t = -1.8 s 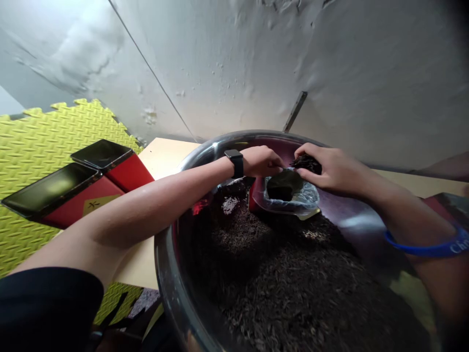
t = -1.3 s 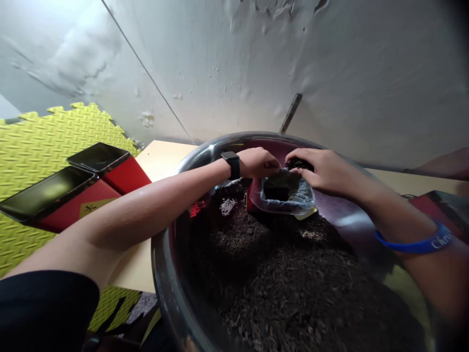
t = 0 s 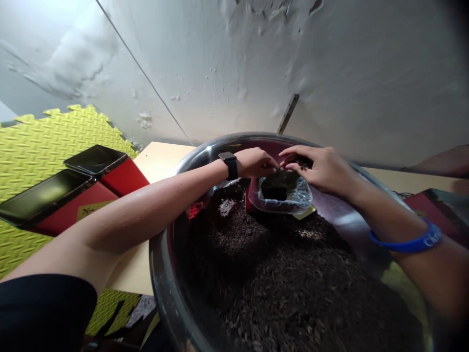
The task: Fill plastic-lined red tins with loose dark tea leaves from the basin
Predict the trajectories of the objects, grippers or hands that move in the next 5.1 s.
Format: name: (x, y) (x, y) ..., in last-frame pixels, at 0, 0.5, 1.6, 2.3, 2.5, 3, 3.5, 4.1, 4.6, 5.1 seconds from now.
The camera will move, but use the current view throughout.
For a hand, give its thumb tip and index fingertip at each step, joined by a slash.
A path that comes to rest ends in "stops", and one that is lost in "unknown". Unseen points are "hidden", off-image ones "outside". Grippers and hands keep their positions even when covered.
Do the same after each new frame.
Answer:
right hand: (292, 167)/(277, 157) (296, 157)/(284, 155) (258, 262)/(242, 231) (251, 232)/(249, 232) (244, 231)/(239, 230) (244, 223)/(241, 217) (270, 189)/(272, 188) (282, 173)/(273, 170) (280, 173)/(277, 170) (288, 166)/(273, 163)

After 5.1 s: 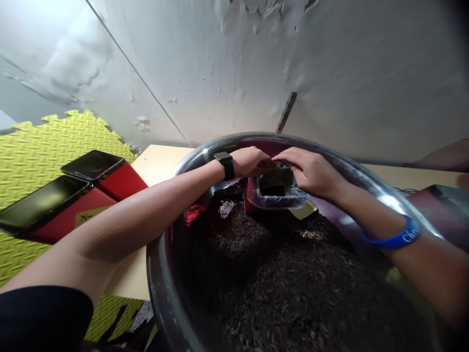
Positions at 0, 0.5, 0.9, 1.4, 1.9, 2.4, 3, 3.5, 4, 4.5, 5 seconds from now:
left hand: (271, 169)/(275, 167) (270, 169)/(280, 166) (270, 169)/(279, 165) (271, 169)/(280, 166) (271, 171)/(273, 171) (273, 171)/(275, 170) (267, 170)/(268, 172) (271, 169)/(280, 166) (271, 169)/(279, 165) (271, 170)/(280, 167) (268, 171)/(265, 173)
right hand: (287, 167)/(271, 163) (250, 241)/(242, 240) (267, 332)/(234, 276) (246, 236)/(240, 230) (281, 170)/(277, 165) (282, 166)/(271, 158) (271, 187)/(265, 181) (271, 258)/(253, 227) (281, 303)/(243, 273) (265, 254)/(244, 239) (276, 179)/(268, 165)

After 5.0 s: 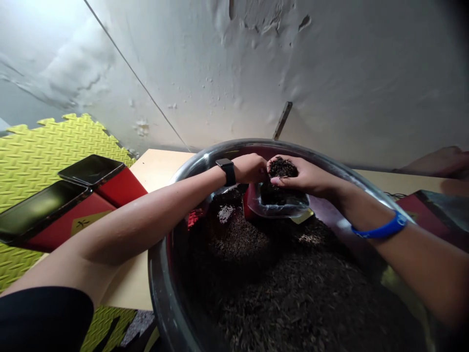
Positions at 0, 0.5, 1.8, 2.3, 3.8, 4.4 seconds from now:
left hand: (267, 177)/(264, 179) (266, 176)/(265, 178) (270, 176)/(274, 174) stops
right hand: (276, 185)/(267, 171) (276, 182)/(272, 168) (273, 189)/(267, 189) (251, 277)/(244, 267) (263, 188)/(269, 200) (263, 186)/(268, 199)

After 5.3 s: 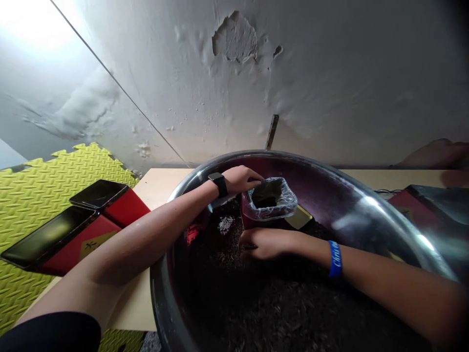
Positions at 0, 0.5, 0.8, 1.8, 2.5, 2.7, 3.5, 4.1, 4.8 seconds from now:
right hand: (242, 261)/(239, 255) (241, 324)/(231, 284) (242, 328)/(243, 300) (238, 272)/(246, 261) (241, 231)/(247, 232) (255, 198)/(252, 194) (242, 215)/(258, 220) outside/(202, 292) (263, 296)/(250, 286)

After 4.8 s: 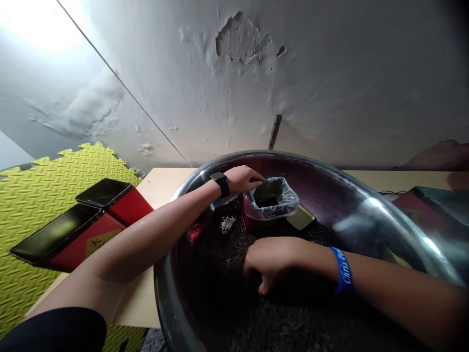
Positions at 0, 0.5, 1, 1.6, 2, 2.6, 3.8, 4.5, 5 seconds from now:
right hand: (265, 295)/(252, 285) (260, 212)/(254, 209) (246, 226)/(246, 227) unknown

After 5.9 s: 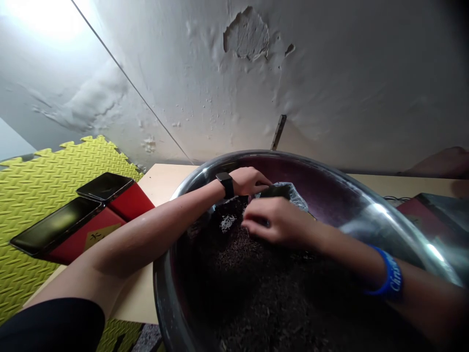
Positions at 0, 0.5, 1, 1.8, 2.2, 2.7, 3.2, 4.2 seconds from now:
red tin with plastic liner: (279, 202) (279, 209) (279, 215) (280, 212) (281, 202) (283, 202) (280, 210) (279, 207)
right hand: (249, 228)/(248, 226) (239, 346)/(234, 309) (261, 206)/(263, 206) outside/(245, 308) (253, 233)/(251, 232) (250, 232)/(248, 231) (248, 307)/(238, 279) (245, 261)/(248, 254)

